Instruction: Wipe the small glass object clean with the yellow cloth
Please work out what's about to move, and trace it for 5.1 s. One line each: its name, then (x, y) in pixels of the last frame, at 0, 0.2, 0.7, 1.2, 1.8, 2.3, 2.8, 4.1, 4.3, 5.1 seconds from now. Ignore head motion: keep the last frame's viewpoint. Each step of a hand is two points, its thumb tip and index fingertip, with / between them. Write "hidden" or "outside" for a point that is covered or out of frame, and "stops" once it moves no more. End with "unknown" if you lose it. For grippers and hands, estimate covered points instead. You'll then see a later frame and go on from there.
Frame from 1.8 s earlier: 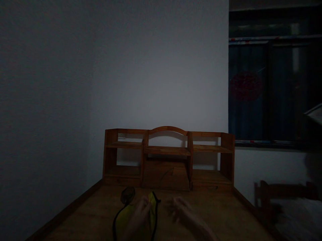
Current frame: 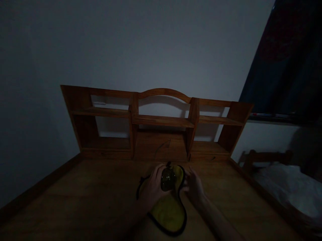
yellow cloth with black trim: (165, 199) (164, 201) (161, 205) (159, 207) (158, 206) stops
small round glass object: (168, 179) (165, 179) (168, 188) (167, 190) (167, 186) (165, 181) (165, 180) (169, 190) (168, 189) (166, 185)
left hand: (170, 187)/(168, 168) (166, 186)/(166, 169) (170, 199)/(173, 177) (171, 202)/(173, 177) (170, 196)/(169, 174) (169, 190)/(165, 169) (170, 189)/(165, 168) (174, 202)/(174, 177) (173, 202)/(171, 175) (172, 196)/(168, 173)
right hand: (187, 168)/(178, 170) (179, 176)/(175, 172) (173, 185)/(170, 182) (173, 185)/(172, 183) (177, 180)/(172, 178) (175, 183)/(170, 179) (177, 180)/(172, 179) (173, 184)/(175, 185) (175, 182)/(174, 184) (175, 183)/(171, 178)

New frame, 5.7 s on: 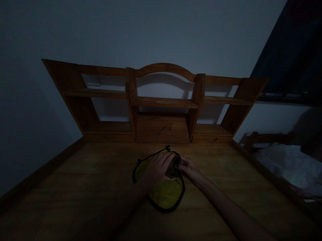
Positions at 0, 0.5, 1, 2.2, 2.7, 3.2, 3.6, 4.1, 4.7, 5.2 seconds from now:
small round glass object: (173, 167) (174, 168) (169, 159) (173, 168) (172, 168) (171, 166) (170, 162) (173, 165) (173, 168) (173, 168)
left hand: (177, 179)/(174, 155) (178, 181)/(178, 157) (173, 169)/(169, 150) (178, 180)/(177, 156) (178, 182)/(177, 156) (176, 176)/(173, 153) (174, 170)/(170, 151) (173, 171)/(175, 154) (176, 175)/(179, 159) (178, 181)/(178, 157)

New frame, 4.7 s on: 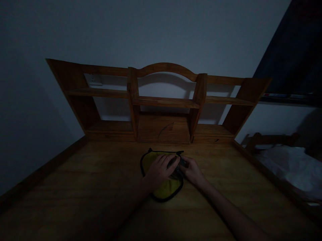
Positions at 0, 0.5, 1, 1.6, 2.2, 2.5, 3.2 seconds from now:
left hand: (177, 175)/(180, 159) (179, 181)/(179, 157) (178, 176)/(175, 154) (179, 178)/(177, 156) (178, 175)/(174, 154) (179, 179)/(176, 156) (176, 169)/(172, 151)
right hand: (178, 165)/(174, 160) (180, 163)/(175, 160) (179, 164)/(176, 159) (180, 164)/(175, 160) (177, 165)/(174, 155) (178, 163)/(174, 159) (181, 156)/(178, 156)

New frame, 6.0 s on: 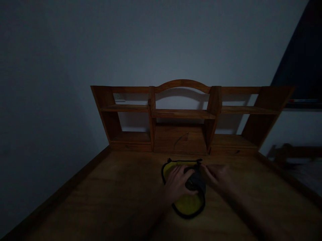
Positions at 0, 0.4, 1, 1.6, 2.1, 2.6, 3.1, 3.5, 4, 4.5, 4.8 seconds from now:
yellow cloth with black trim: hidden (185, 187) (187, 192) (194, 195) (185, 185) (185, 186) (193, 194) (191, 190) (194, 194) (194, 194) (196, 195)
small round glass object: (192, 181) (192, 182) (195, 182) (197, 185) (192, 173) (198, 182) (197, 186) stops
left hand: (198, 196)/(195, 173) (200, 196)/(196, 173) (202, 197)/(195, 169) (204, 199)/(199, 172) (195, 181)/(191, 164) (194, 185)/(203, 176) (204, 199)/(201, 172) (202, 199)/(200, 173) (204, 202)/(201, 173) stops

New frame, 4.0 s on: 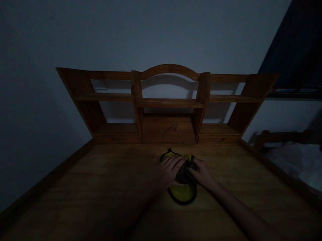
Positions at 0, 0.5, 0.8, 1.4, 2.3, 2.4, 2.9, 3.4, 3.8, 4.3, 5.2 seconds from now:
left hand: (188, 186)/(186, 160) (188, 186)/(186, 160) (188, 187)/(187, 161) (187, 184)/(186, 159) (186, 181)/(184, 158) (187, 182)/(184, 158) (187, 183)/(184, 157) (187, 180)/(183, 156) (187, 180)/(183, 156) (187, 180)/(181, 155) (186, 185)/(185, 159)

